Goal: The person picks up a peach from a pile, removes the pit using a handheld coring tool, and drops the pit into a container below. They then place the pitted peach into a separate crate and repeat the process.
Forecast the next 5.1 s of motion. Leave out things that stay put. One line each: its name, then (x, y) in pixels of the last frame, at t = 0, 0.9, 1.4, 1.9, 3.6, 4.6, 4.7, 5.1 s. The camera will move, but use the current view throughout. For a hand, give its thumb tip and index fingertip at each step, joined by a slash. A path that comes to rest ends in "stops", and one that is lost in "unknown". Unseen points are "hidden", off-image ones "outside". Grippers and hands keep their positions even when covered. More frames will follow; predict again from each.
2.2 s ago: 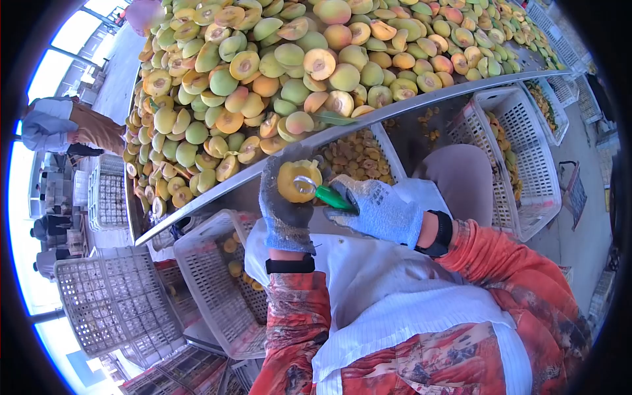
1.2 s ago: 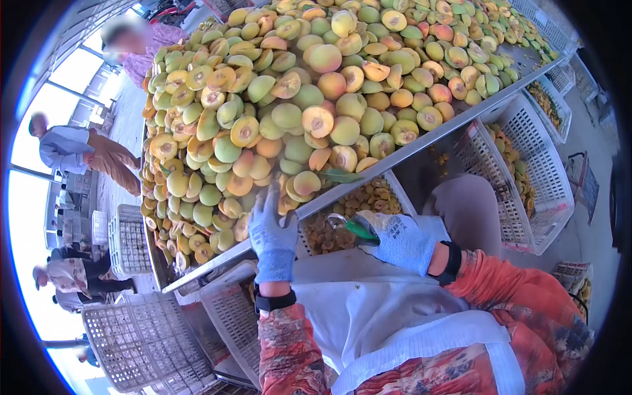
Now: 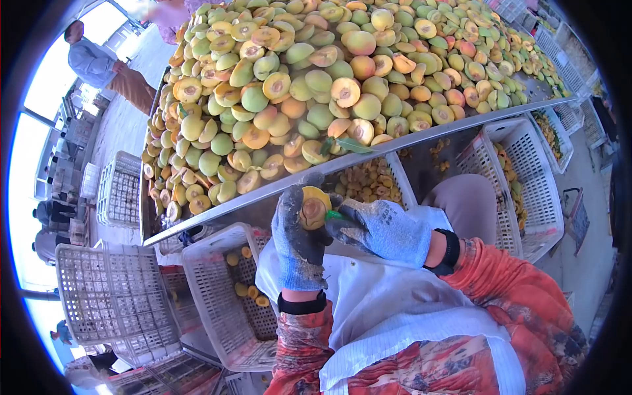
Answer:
green-handled coring tool: (334, 214) (347, 216) (350, 227) (355, 204) (362, 191) (347, 218) (360, 197) (378, 203)
blushed yellow peach half: (313, 208) (324, 206) (328, 218) (334, 194) (339, 184) (323, 200) (268, 226) hidden
left hand: (288, 189)/(315, 181) (299, 190)/(320, 176) (313, 211)/(318, 196) (314, 183)/(323, 170) (352, 183)/(342, 161) (289, 181)/(307, 171) (244, 213)/(254, 202) (281, 266)/(265, 246)
right hand: (336, 231)/(342, 215) (350, 231)/(346, 225) (347, 250)/(341, 245) (368, 221)/(368, 186) (357, 208)/(358, 188) (345, 232)/(340, 205) (355, 222)/(351, 205) (376, 221)/(378, 211)

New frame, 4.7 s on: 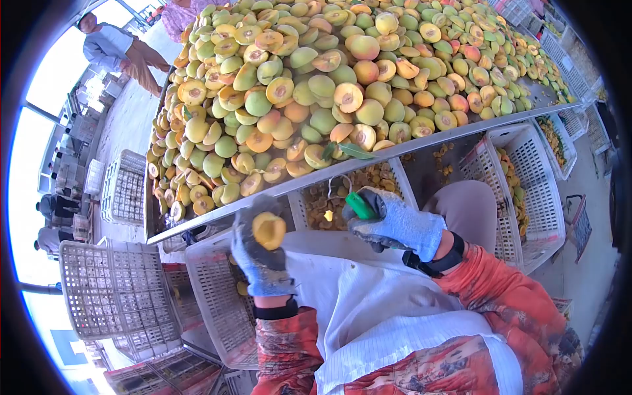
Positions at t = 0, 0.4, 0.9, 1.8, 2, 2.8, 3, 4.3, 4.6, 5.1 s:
green-handled coring tool: (358, 204) (377, 210) (396, 208) (383, 207) (417, 207) (423, 187) (386, 195) (365, 222) (367, 231) (366, 229)
yellow peach half: (275, 170) (275, 170) (297, 172) (361, 178) (399, 183) (397, 201) (380, 220) (344, 217) (348, 226) (368, 203)
left hand: (246, 217)/(256, 206) (281, 268)/(266, 247) (281, 181)/(267, 161) (366, 206)/(349, 166) (388, 210)/(387, 170) (364, 177)/(375, 165) (363, 191)/(387, 192) (329, 202)/(337, 187) (341, 210)/(347, 193) (350, 189)/(358, 180)
right hand: (352, 229)/(350, 211) (374, 228)/(377, 217) (393, 224)/(396, 215) (373, 193)/(361, 183) (414, 185)/(393, 181) (415, 179)/(396, 165) (376, 206)/(374, 202) (367, 239)/(373, 220) (370, 245)/(378, 230) (365, 230)/(362, 214)

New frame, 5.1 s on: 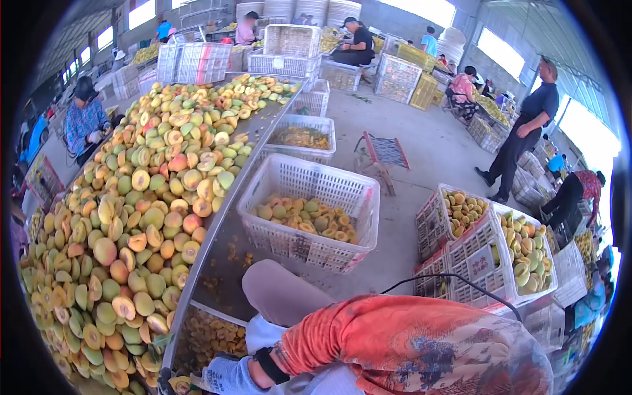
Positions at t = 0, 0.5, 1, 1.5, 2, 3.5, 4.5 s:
yellow peach half: (180, 384) (174, 389) (168, 394) outside outside outside outside

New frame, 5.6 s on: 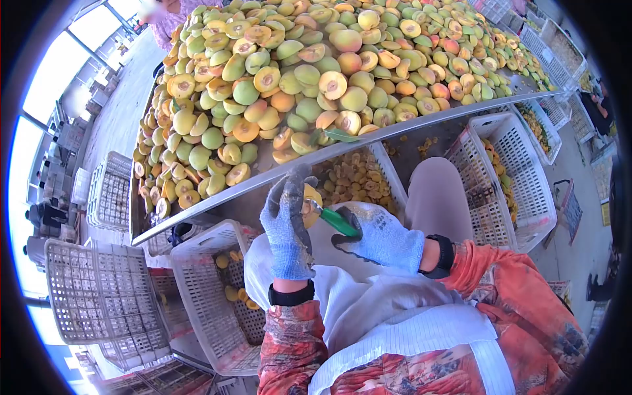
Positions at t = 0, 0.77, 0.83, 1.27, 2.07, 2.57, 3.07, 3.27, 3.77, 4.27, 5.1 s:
green-handled coring tool: (338, 221) (331, 218) (332, 214) (344, 202) (350, 173) (362, 147) (331, 196) (327, 210) (330, 170) (342, 159) (361, 172)
yellow peach half: (309, 205) (315, 200) (315, 200) (324, 190) (327, 165) (314, 182) (315, 184) (316, 193) (318, 188) (253, 221) hidden
yellow peach half: (238, 175) (238, 175) (238, 175) (238, 175) (238, 175) (238, 175) (238, 175) (238, 175) (238, 175) (238, 175) (292, 185)
left hand: (296, 180)/(301, 173) (300, 172)/(304, 170) (304, 172)/(308, 171) (317, 165)/(323, 167) (325, 172)/(313, 146) (304, 170)/(313, 161) (294, 165)/(309, 154) (294, 172)/(310, 163) (305, 168)/(309, 161) (233, 203)/(240, 193) (261, 163)/(243, 161)
right hand: (340, 241)/(338, 212) (342, 236)/(338, 221) (342, 231)/(338, 215) (357, 226)/(350, 219) (342, 164)/(334, 168) (361, 157)/(365, 136) (349, 210)/(343, 185) (348, 223)/(337, 201) (329, 193)/(333, 163) (337, 177)/(337, 169) (359, 190)/(353, 175)

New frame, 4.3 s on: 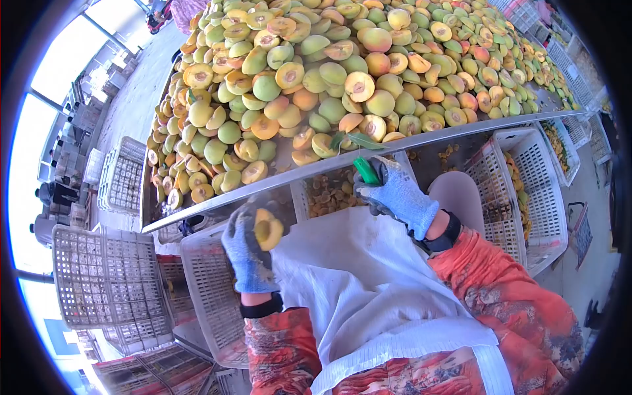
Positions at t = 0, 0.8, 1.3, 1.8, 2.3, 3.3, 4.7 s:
green-handled coring tool: (365, 171) (384, 186) (383, 189) (360, 227) (361, 241) (364, 248) (380, 191)
yellow peach half: (255, 173) (310, 189) (351, 201) (323, 221) (333, 235) (331, 230) hidden
left hand: (248, 210)/(255, 199) (279, 162)/(260, 158) (348, 195)/(345, 166) (307, 206)/(321, 192) (329, 220)/(333, 209) (333, 207)/(334, 199) (244, 179)/(239, 167)
right hand: (359, 190)/(360, 181) (381, 206)/(375, 188) (368, 192)/(361, 184) (361, 235)/(366, 218) (359, 252)/(362, 240) (365, 270)/(362, 263) (380, 202)/(386, 183)

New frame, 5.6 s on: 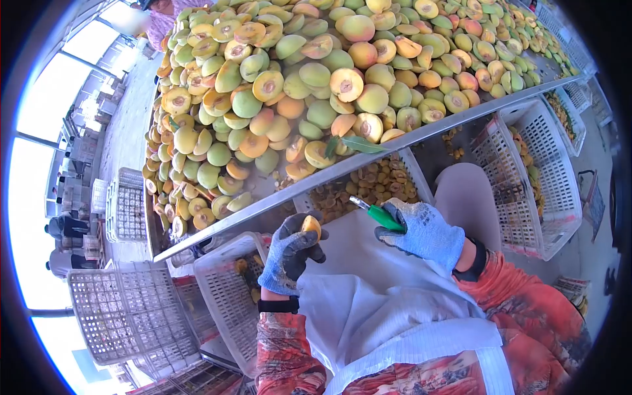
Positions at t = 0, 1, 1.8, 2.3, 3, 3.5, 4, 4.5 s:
green-handled coring tool: (382, 216) (350, 255) (367, 261) (361, 243) (378, 198) (375, 213) (361, 228) (332, 256)
small orange peach piece: (311, 227) (327, 248) (340, 243) (343, 222) hidden hidden hidden hidden
orange-yellow peach half: (299, 170) (299, 170) (299, 170) (299, 170) (299, 170) (296, 150) (254, 212) (307, 255)
left hand: (310, 232)/(313, 215) (309, 240)/(319, 227) (332, 221)/(341, 216) (325, 197)/(338, 195) (233, 236)/(223, 230) (297, 164)/(280, 154) (230, 209)/(252, 183) (281, 238)/(294, 222)
right hand: (381, 234)/(389, 215) (372, 264)/(360, 239) (373, 287)/(376, 279) (363, 261)/(364, 247) (377, 216)/(391, 203) (372, 236)/(376, 220) (360, 248)/(362, 228) (353, 268)/(343, 243)

